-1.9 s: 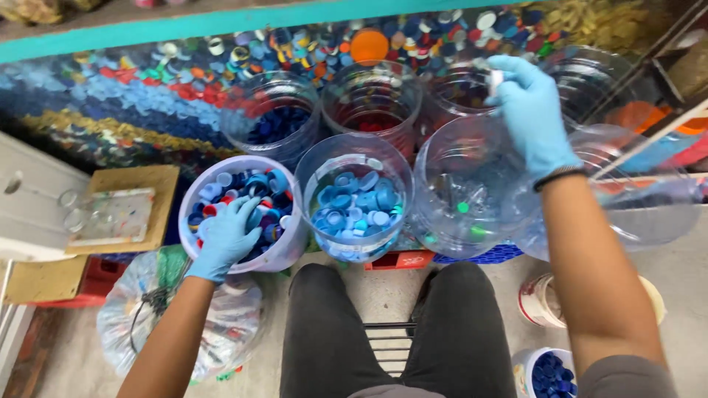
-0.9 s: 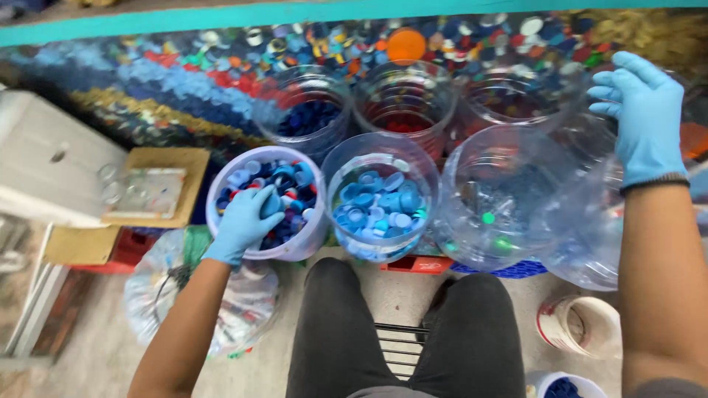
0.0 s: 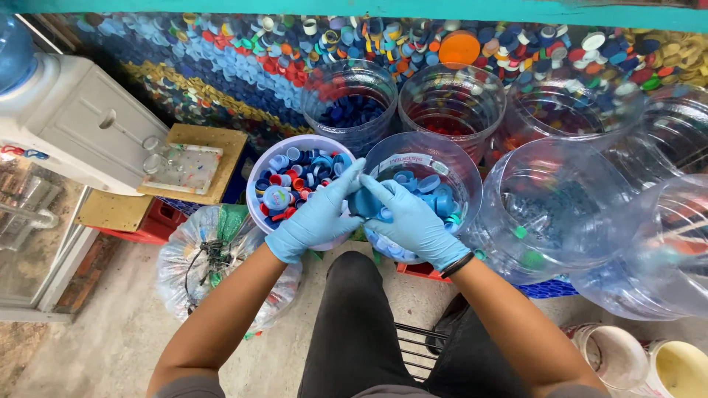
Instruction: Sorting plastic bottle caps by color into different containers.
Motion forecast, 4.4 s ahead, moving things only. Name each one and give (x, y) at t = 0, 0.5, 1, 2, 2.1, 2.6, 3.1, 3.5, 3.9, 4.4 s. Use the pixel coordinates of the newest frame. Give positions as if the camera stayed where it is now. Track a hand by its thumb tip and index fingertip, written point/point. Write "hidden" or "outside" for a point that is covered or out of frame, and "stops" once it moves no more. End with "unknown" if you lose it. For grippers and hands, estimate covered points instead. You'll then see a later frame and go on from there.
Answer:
large light blue cap: (364, 202) (409, 183) (411, 198) stops
left hand: (362, 221)/(366, 157) (311, 178)/(316, 163) (315, 202)/(313, 191) (325, 187)/(330, 179) (331, 197)/(336, 186) (334, 187)/(332, 182) (350, 192)/(356, 180) (332, 222)/(335, 207) (324, 202)/(320, 186) (331, 196)/(329, 185)
right hand: (368, 223)/(364, 178) (411, 207)/(409, 168) (418, 210)/(418, 178) (428, 194)/(430, 170) (436, 193)/(444, 162) (403, 206)/(404, 181) (403, 199)/(405, 174) (427, 199)/(434, 173) (406, 210)/(409, 185) (355, 220)/(353, 194)

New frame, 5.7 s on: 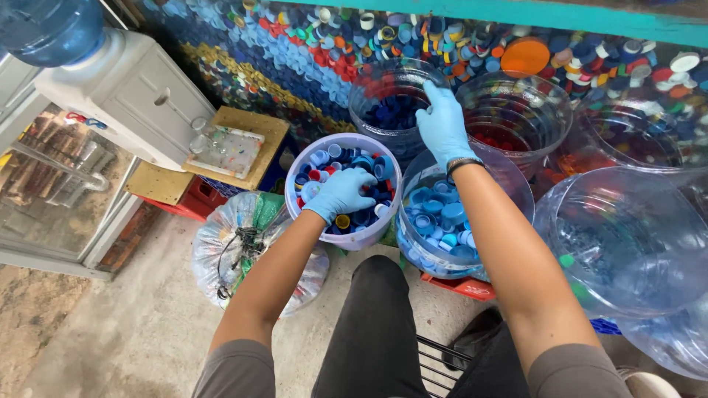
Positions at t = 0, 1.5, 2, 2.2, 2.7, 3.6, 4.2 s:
left hand: (372, 202)/(375, 183) (354, 185)/(357, 174) (367, 184)/(368, 175) (358, 180)/(365, 172) (355, 184)/(355, 172) (369, 133)/(366, 132) (379, 200)/(376, 185)
right hand: (421, 111)/(427, 81) (422, 116)/(434, 89) (447, 174)/(451, 148) (462, 205)/(465, 177) (472, 239)/(476, 212) (464, 234)/(467, 210) (449, 242)/(450, 222)

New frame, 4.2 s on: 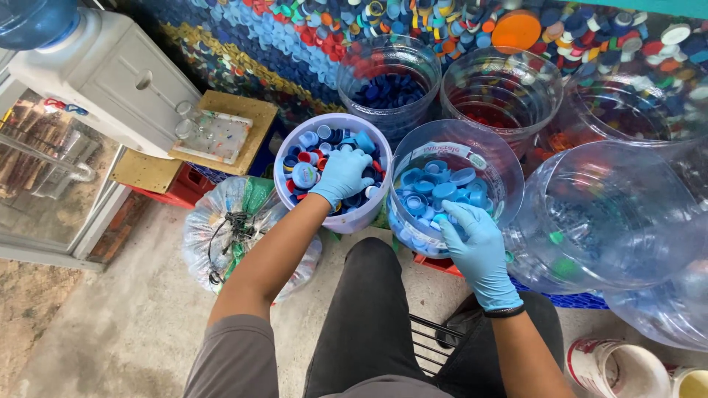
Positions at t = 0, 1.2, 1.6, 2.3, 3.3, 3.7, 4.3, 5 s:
left hand: (370, 181)/(367, 165) (378, 180)/(376, 178) (377, 172)/(374, 172) (363, 163)/(369, 161) (367, 182)/(370, 174) (365, 144)/(367, 141) (362, 184)/(364, 169) (360, 143)/(364, 142)
right hand: (441, 219)/(441, 198) (441, 216)/(442, 194) (415, 201)/(414, 177) (381, 168)/(375, 149) (379, 134)/(375, 121) (367, 160)/(361, 137) (392, 73)/(400, 25) (359, 158)/(356, 133)

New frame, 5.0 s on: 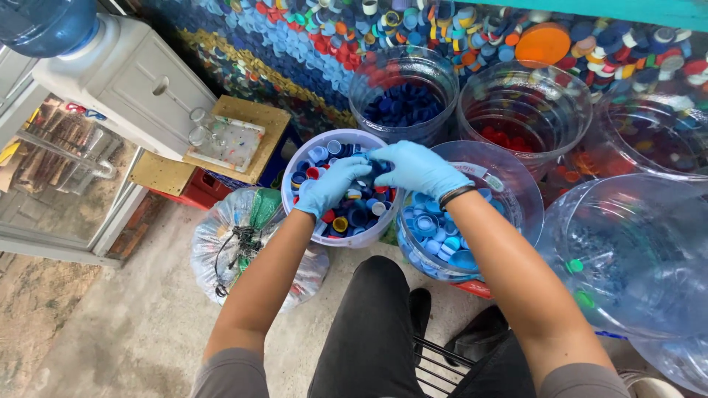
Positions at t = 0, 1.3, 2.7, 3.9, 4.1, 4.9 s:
left hand: (370, 167)/(374, 164) (350, 183)/(347, 178) (358, 204)/(356, 198) (362, 192)/(367, 188) (367, 196)/(365, 190) (375, 170)/(370, 173)
right hand: (368, 185)/(365, 157) (395, 144)/(390, 123) (400, 127)/(400, 103) (403, 168)/(396, 147) (401, 168)/(396, 147) (375, 187)/(367, 159)

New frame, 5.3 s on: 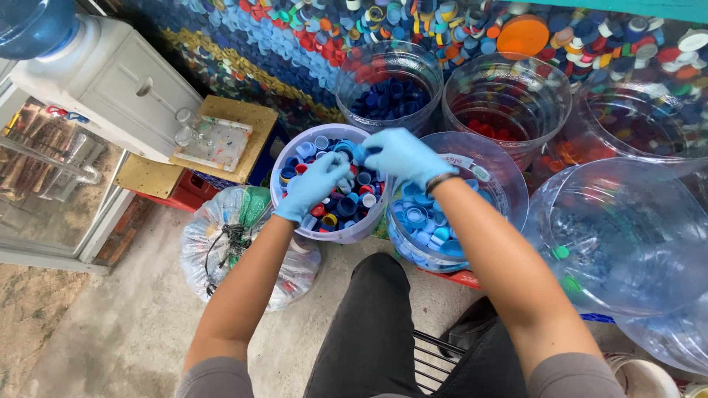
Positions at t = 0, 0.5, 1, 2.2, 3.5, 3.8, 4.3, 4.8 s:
large navy bottle cap: hidden (347, 208) (353, 167) hidden hidden hidden hidden hidden
dark blue bottle cap: hidden hidden hidden hidden hidden hidden (342, 178) (355, 164)
left hand: (352, 161)/(344, 155) (345, 218)/(352, 195) (354, 180)/(353, 155) (353, 191)/(351, 179) (343, 211)/(342, 200) (337, 212)/(343, 201) (345, 177)/(340, 167) (339, 179)/(340, 165)
right hand: (360, 164)/(355, 146) (364, 150)/(359, 131) (354, 180)/(342, 162) (366, 174)/(357, 154) (373, 152)/(367, 131) (365, 169)/(360, 151) (347, 196)/(338, 159) (354, 173)/(345, 158)

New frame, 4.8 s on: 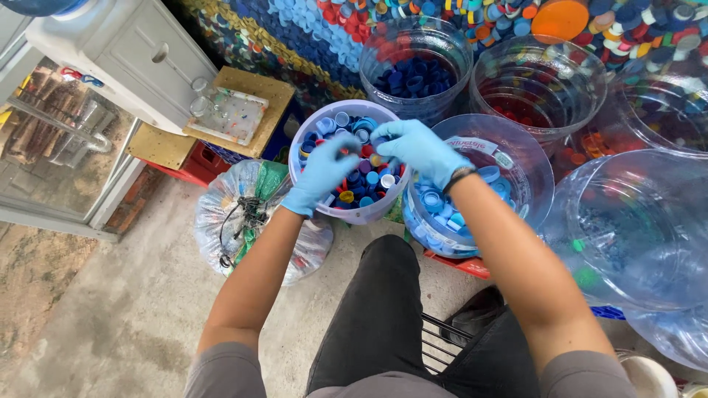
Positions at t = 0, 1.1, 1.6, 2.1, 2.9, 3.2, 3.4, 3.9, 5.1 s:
dark blue bottle cap: hidden (361, 141) (369, 117) hidden hidden hidden hidden hidden hidden
bunch of dark blue caps: hidden hidden hidden hidden (359, 168) (360, 149) (353, 144) (352, 140) hidden
left hand: (361, 156)/(363, 142) (375, 154)/(375, 134) (376, 132)/(363, 103) (370, 191)/(360, 181) (366, 187)/(369, 176) (362, 138)/(363, 136) (350, 124)/(353, 130) (352, 118)/(356, 123) (346, 178)/(343, 166)
right hand: (378, 150)/(369, 133) (359, 151)/(359, 121) (365, 123)/(365, 99) (419, 57)/(438, 38) (397, 112)/(397, 91) (358, 165)/(357, 129) (339, 172)/(354, 128) (347, 154)/(343, 121) (413, 74)/(416, 51)

